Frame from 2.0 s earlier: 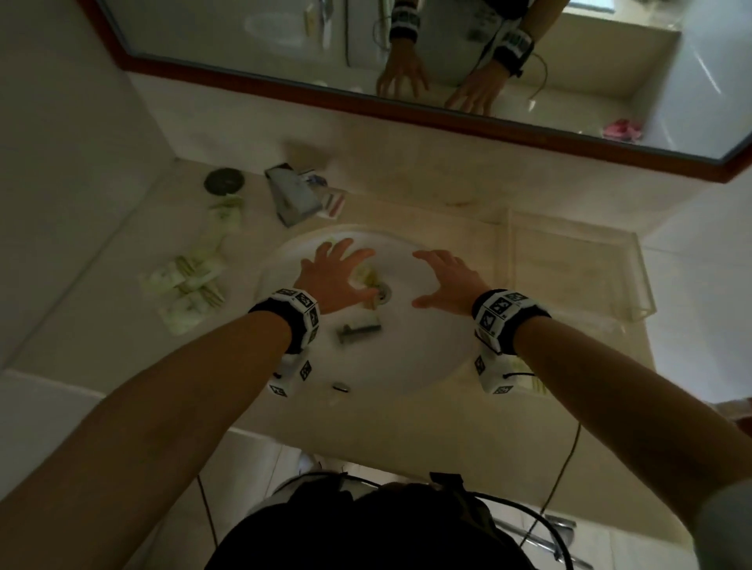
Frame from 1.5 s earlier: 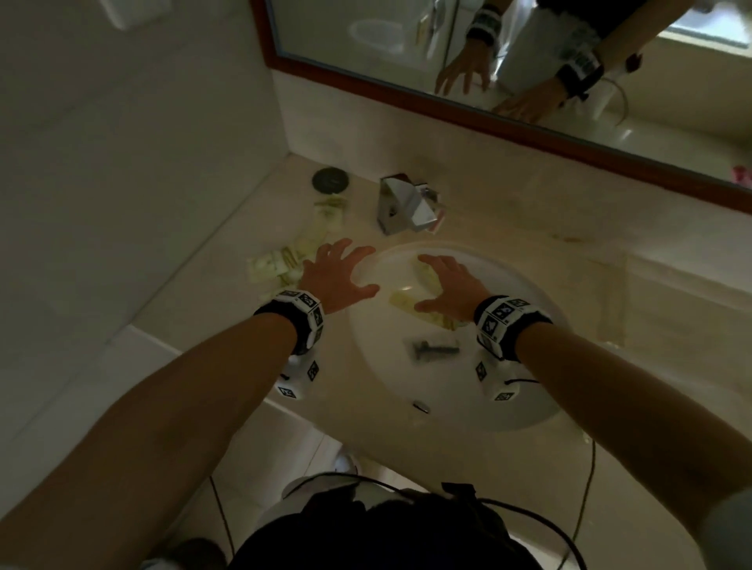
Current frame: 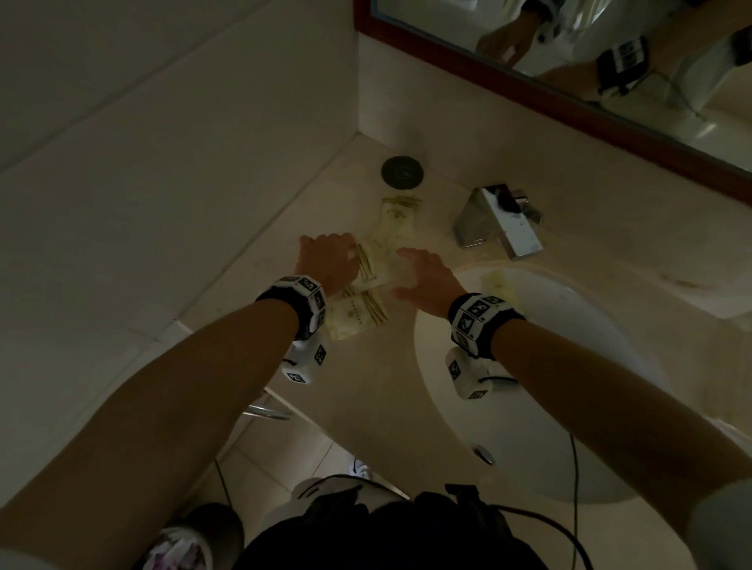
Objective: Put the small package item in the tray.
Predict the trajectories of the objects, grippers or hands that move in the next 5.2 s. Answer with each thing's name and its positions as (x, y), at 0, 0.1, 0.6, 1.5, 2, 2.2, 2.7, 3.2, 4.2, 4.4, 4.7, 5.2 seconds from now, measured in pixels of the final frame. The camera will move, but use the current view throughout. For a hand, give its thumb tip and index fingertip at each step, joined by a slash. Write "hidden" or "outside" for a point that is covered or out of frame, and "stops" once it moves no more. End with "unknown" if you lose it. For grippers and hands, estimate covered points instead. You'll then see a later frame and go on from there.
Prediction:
white square sachet with gold stripes: (358, 263) (371, 267) (396, 294) (399, 314) (409, 321) (415, 325) (466, 345) (571, 386) outside outside outside outside
white square sachet with gold stripes: (355, 314) (355, 314) (355, 314) (355, 314) (358, 319) (368, 315) (438, 324) (540, 354) (744, 459) (748, 462) (737, 460) (742, 453)
left hand: (356, 255)/(350, 247) (371, 260)/(366, 253) (391, 291)/(380, 298) (356, 298)/(348, 284) (357, 308)/(352, 289) (369, 303)/(358, 296) (441, 321)/(435, 311) (544, 353)/(532, 340) (729, 443)/(724, 440) (735, 447)/(728, 442) (726, 447)/(712, 440) (731, 439)/(726, 436)
right hand: (392, 291)/(398, 252) (392, 282)/(395, 254) (411, 283)/(410, 282) (410, 307)/(416, 306) (420, 312)/(422, 306) (428, 316)/(429, 307) (474, 335)/(472, 319) (579, 373)/(573, 356) outside outside outside outside

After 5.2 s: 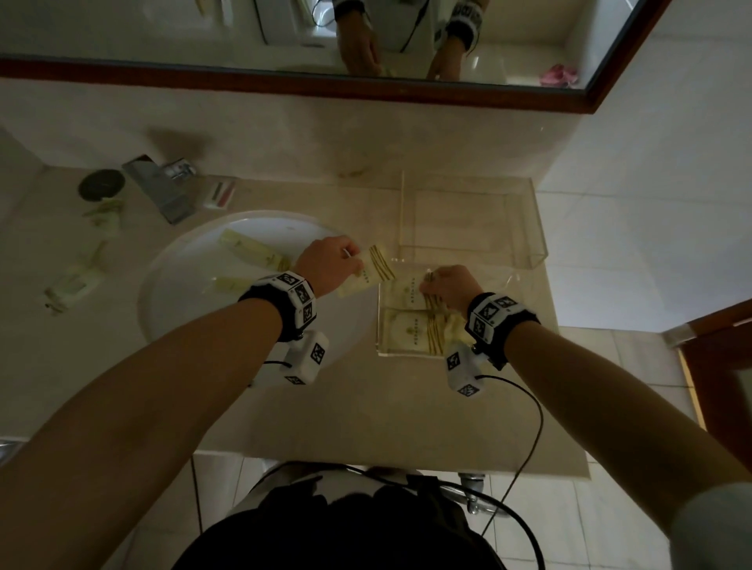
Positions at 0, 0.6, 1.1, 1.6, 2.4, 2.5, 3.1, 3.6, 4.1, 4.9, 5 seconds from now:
white square sachet with gold stripes: (368, 269) (424, 268) (472, 292) (465, 290) (456, 295) (456, 295) (450, 295) (450, 295) (450, 295) hidden hidden
left hand: (363, 264)/(359, 263) (421, 266)/(417, 262) (418, 300)/(436, 299) (411, 296)/(431, 287) (415, 296)/(430, 290) (414, 296)/(430, 290) (402, 295)/(427, 282) (401, 298)/(425, 283) (407, 287)/(412, 259) (231, 269)/(225, 237) (223, 269)/(216, 239)
right hand: (420, 285)/(428, 289) (434, 274)/(433, 264) (496, 282)/(494, 272) (491, 287)/(487, 273) (469, 301)/(460, 278) (469, 300)/(460, 279) (437, 303)/(458, 283) (442, 304)/(458, 282) (440, 287)/(447, 261) (271, 264)/(283, 226) (261, 265)/(273, 229)

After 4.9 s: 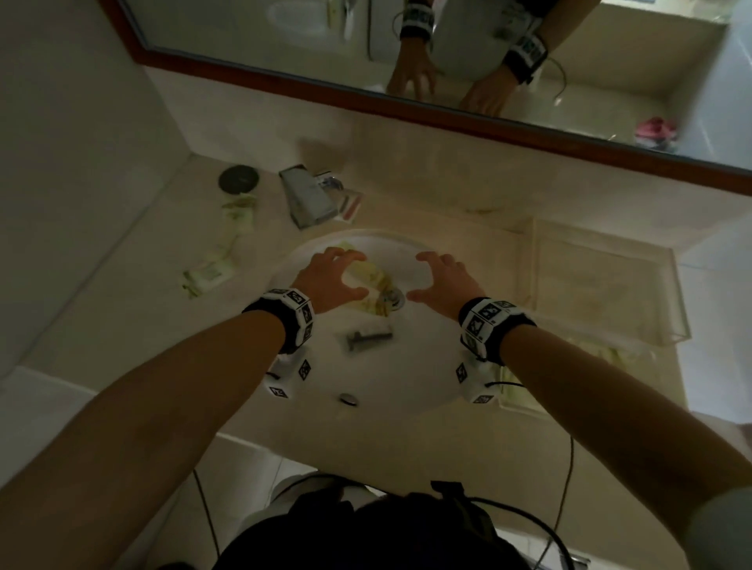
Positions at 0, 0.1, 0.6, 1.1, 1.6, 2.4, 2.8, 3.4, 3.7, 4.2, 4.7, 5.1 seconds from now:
long yellow packet: (369, 271) (369, 271) (369, 271) (369, 271) (363, 264) (363, 295) (360, 297) (361, 297) (367, 291) (394, 273) (470, 281) (557, 330)
long yellow packet: (369, 303) (369, 303) (369, 303) (369, 303) (363, 292) (359, 303) (358, 308) (359, 307) (364, 303) (389, 293) (455, 300) (519, 325)
left hand: (368, 291)/(363, 257) (359, 288)/(352, 256) (354, 291)/(346, 260) (362, 287)/(349, 264) (355, 288)/(345, 285) (349, 296)/(348, 291) (341, 299)/(337, 301) (339, 299)/(340, 285) (343, 289)/(339, 297) (365, 278)/(365, 285) (424, 286)/(425, 294) (488, 309)/(484, 319)
right hand: (408, 293)/(420, 257) (395, 292)/(408, 257) (381, 294)/(396, 270) (379, 289)/(396, 269) (371, 281)/(384, 271) (377, 291)/(376, 296) (381, 294)/(384, 294) (389, 295)/(383, 295) (394, 288)/(387, 291) (433, 271)/(429, 276) (521, 285)/(506, 281) (606, 338)/(584, 331)

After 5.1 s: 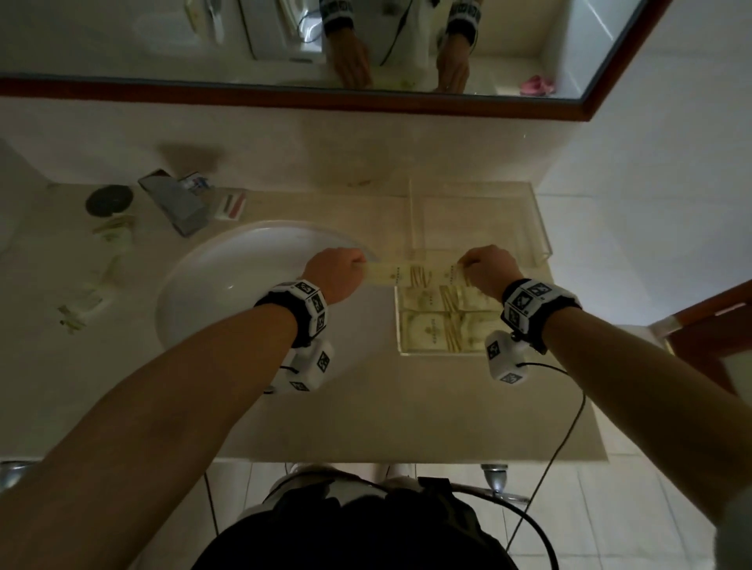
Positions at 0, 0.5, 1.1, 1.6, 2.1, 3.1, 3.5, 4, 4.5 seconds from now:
long yellow packet: (429, 271) (456, 328) (452, 337) (458, 342) stops
long yellow packet: (394, 275) (439, 274) (445, 276) (459, 301) (458, 323) (451, 323) stops
left hand: (361, 267)/(363, 278) (402, 267)/(408, 274) (415, 270)/(416, 276) (433, 296)/(441, 300) (430, 315)/(443, 306) (419, 332)/(445, 302) (418, 343)/(444, 301) (421, 317)/(434, 308) (421, 309)/(425, 275)
right hand: (473, 269)/(459, 268) (503, 313)/(483, 316) (483, 328)/(473, 325) (485, 302)/(480, 284) (491, 308)/(470, 306) (483, 321)/(472, 303) (482, 343)/(472, 303) (483, 313)/(472, 307) (466, 306)/(461, 273)

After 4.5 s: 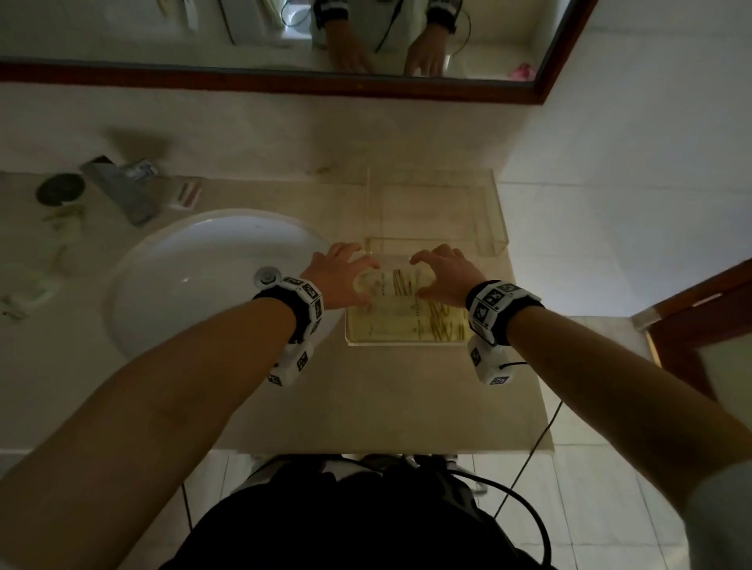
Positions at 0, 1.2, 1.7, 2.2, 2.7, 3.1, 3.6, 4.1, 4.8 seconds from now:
small slim pale yellow packet: hidden outside (9, 248) (23, 244) (43, 245) (44, 265) (71, 258) (122, 253) (261, 250)
white sachet with printed label: (31, 296) (31, 296) hidden hidden hidden hidden (57, 284) (103, 281) (240, 263)
left hand: (370, 298)/(376, 264) (102, 271)/(92, 242) (46, 271)/(30, 248) (45, 265)/(35, 252) (41, 252)/(53, 253) (54, 272)/(64, 268) (45, 286)/(32, 278) (85, 273)/(96, 268) (232, 250)/(238, 252)
right hand: (415, 295)/(413, 262) (147, 276)/(154, 237) (90, 275)/(97, 241) (88, 267)/(95, 239) (76, 256)/(80, 214) (81, 256)/(86, 258) (128, 254)/(132, 253) (168, 248)/(176, 255) (304, 243)/(292, 243)

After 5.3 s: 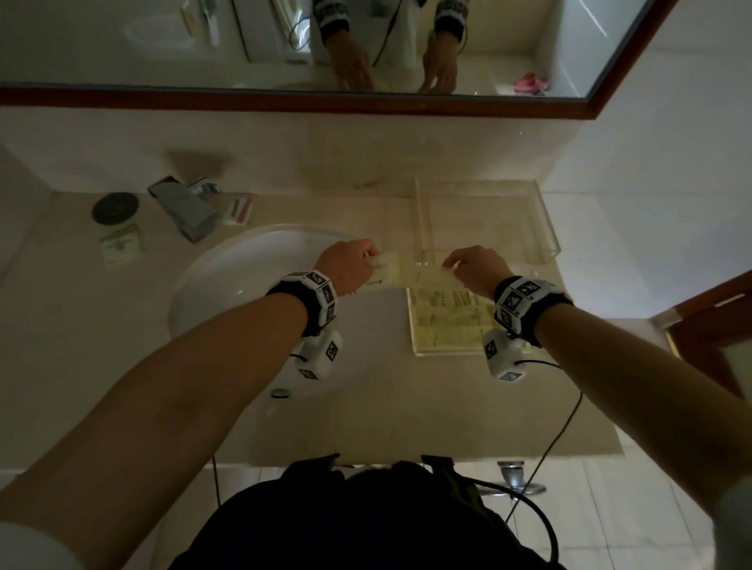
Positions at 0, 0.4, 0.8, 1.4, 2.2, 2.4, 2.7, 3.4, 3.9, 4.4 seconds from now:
small slim pale yellow packet: (432, 276) (438, 286) (441, 296) (440, 299) hidden hidden hidden hidden hidden hidden
white sachet with printed label: (378, 271) (396, 276) (405, 278) (423, 277) (455, 331) stops
left hand: (374, 259)/(379, 263) (395, 261)/(394, 264) (404, 263)/(401, 267) (418, 266)/(419, 266) (433, 319)/(451, 312) (423, 313)/(444, 311) (431, 324)/(443, 295) (430, 329)/(434, 297) (425, 329)/(437, 293) (425, 337)/(435, 292)
right hand: (463, 270)/(441, 271) (471, 282)/(450, 285) (465, 285)/(450, 282) (448, 301)/(441, 285) (469, 326)/(466, 316) (465, 328)/(461, 315) (468, 328)/(456, 295) (463, 324)/(458, 290) (461, 314)/(457, 284) (458, 324)/(457, 286)

